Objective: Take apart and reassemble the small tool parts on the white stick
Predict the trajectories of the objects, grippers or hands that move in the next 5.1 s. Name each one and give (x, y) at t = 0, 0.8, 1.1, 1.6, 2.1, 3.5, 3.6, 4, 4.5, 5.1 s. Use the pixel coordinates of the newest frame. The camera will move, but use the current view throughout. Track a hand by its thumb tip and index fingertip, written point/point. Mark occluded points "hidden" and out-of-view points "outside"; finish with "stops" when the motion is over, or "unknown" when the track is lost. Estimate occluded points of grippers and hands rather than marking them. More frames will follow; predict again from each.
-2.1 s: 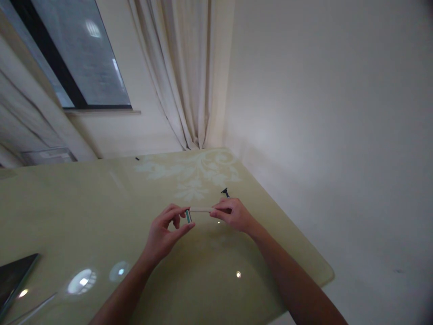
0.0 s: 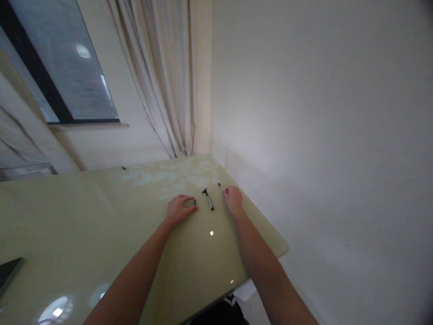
white toothbrush: (223, 190) (220, 191) (219, 191) (219, 191) (219, 191) (174, 196) (160, 200) (163, 203) (161, 202) (163, 207)
black and silver razor handle: (209, 200) (209, 200) (209, 201) (211, 203) (162, 212) (153, 215) (153, 215) (151, 217) stops
razor blade cartridge: (196, 203) (194, 202) (190, 203) (135, 220) (134, 216) (131, 218) stops
razor blade cartridge: (204, 190) (204, 190) (204, 191) (206, 193) (156, 201) (149, 203) (149, 203) (147, 204) stops
left hand: (196, 205)/(193, 198) (196, 205)/(193, 199) (191, 205)/(190, 201) (135, 221)/(134, 217) (135, 219)/(137, 214) (132, 214)/(132, 213) (133, 214)/(134, 218) (150, 216)/(147, 227) (150, 217)/(147, 228) (155, 222)/(148, 235)
right hand: (224, 191)/(225, 192) (219, 182)/(220, 186) (208, 196)/(214, 198) (210, 200)/(214, 205) (161, 211)/(167, 212) (187, 202)/(183, 200) (174, 207)/(171, 205) (173, 212)/(170, 210) (161, 215)/(164, 212) (185, 209)/(189, 216)

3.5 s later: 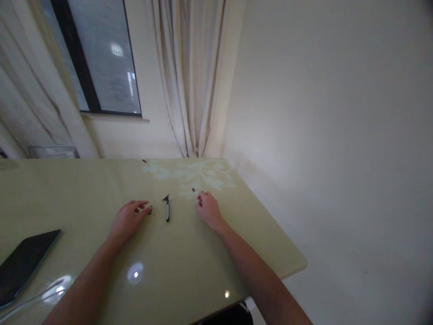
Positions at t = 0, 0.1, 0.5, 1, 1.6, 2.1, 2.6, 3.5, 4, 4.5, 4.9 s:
white toothbrush: (198, 195) (184, 196) (185, 200) (184, 198) (188, 202) stops
black and silver razor handle: (168, 210) (168, 210) (166, 212) (166, 213) (164, 214) (187, 213) (192, 211) (188, 225) (200, 212) (231, 193) (228, 192)
razor blade cartridge: (165, 198) (165, 198) (165, 199) (164, 198) (163, 199) (189, 194) (188, 204) (182, 219) (176, 210) (210, 200) (213, 199)
left hand: (150, 207)/(148, 205) (152, 206)/(150, 211) (167, 211)/(162, 221) (166, 212)/(162, 222) (170, 218)/(162, 229) (187, 226)/(181, 237) (177, 216)/(180, 208) (185, 232)/(186, 218) (180, 219)/(178, 207) (211, 207)/(210, 198) (214, 208)/(210, 198)
right hand: (201, 203)/(197, 200) (188, 206)/(185, 203) (186, 211)/(183, 207) (176, 212)/(178, 209) (199, 209)/(202, 217) (189, 209)/(183, 217) (194, 207)/(190, 221) (188, 220)/(194, 235) (202, 199)/(201, 220) (237, 184)/(231, 197) (234, 184)/(227, 198)

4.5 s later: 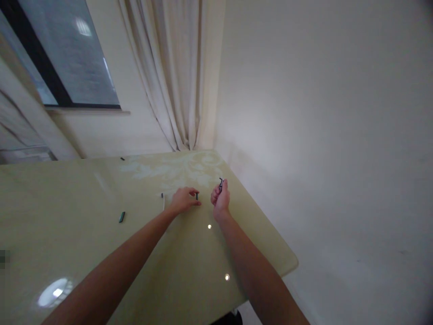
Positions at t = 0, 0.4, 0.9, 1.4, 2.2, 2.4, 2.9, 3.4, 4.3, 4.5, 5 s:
black and silver razor handle: (221, 187) (217, 186) (207, 192) (188, 201) (183, 223) (178, 237) (176, 226) (175, 219) stops
razor blade cartridge: (122, 217) (122, 217) (122, 217) (141, 210) (151, 224) (154, 223) (162, 219) (156, 217) stops
left hand: (200, 203)/(199, 194) (203, 204)/(200, 194) (124, 219)/(119, 209) (143, 214)/(143, 205) (161, 224)/(166, 218) (168, 230)/(176, 225) (165, 227)/(170, 215) (159, 226)/(164, 210) stops
right hand: (226, 178)/(219, 193) (222, 178)/(215, 193) (211, 182)/(206, 199) (186, 197)/(187, 213) (172, 228)/(172, 221) (171, 236)/(166, 228) (168, 231)/(167, 217) (167, 220)/(167, 229) stops

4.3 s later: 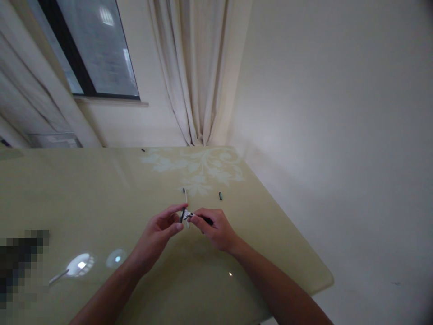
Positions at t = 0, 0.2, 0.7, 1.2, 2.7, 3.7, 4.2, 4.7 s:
right hand: (191, 218)/(190, 227) (191, 218)/(190, 227) (192, 219)/(190, 226) (192, 218)/(191, 226) (191, 221)/(195, 235) (191, 222)/(191, 229) stops

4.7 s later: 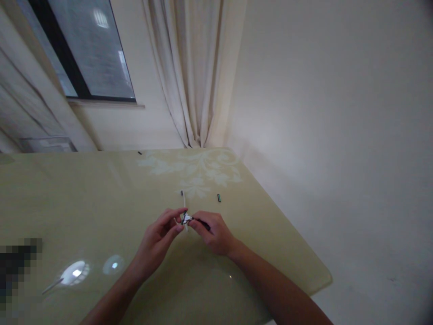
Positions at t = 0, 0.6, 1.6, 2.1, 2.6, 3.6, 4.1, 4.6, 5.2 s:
white toothbrush: (184, 201) (184, 201) (184, 201) (182, 209) (229, 204) (204, 206) (207, 206) (206, 207) (209, 210)
black and silver razor handle: (198, 221) (197, 221) (244, 189) (243, 190) (248, 200) stops
razor blade cartridge: (183, 218) (184, 218) (238, 185) (238, 184) (243, 187) stops
razor blade cartridge: (219, 198) (219, 198) (219, 198) (219, 198) (219, 198) (193, 217) (198, 220) (198, 216) (186, 210)
left hand: (182, 224)/(187, 210) (183, 225)/(185, 212) (188, 221)/(177, 231) (177, 220)/(172, 231) (222, 207)/(218, 212) (195, 224)/(191, 213) (200, 225)/(194, 216) (198, 224)/(193, 214) (189, 215)/(186, 203)
right hand: (190, 223)/(192, 230) (189, 223)/(190, 229) (242, 191)/(241, 192) (241, 189)/(243, 191) (226, 178)/(222, 192) (193, 212)/(191, 220) (195, 216)/(198, 221) (192, 220)/(200, 222) (207, 200)/(208, 218)

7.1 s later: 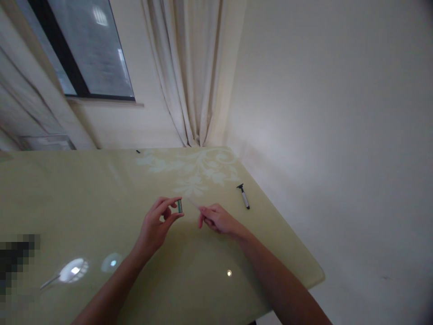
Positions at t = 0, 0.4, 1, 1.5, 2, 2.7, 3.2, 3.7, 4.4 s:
right hand: (198, 208)/(198, 229) (199, 207)/(193, 221) (197, 210)/(191, 217) (197, 212)/(194, 219) (196, 213)/(194, 222) (197, 214)/(196, 224) stops

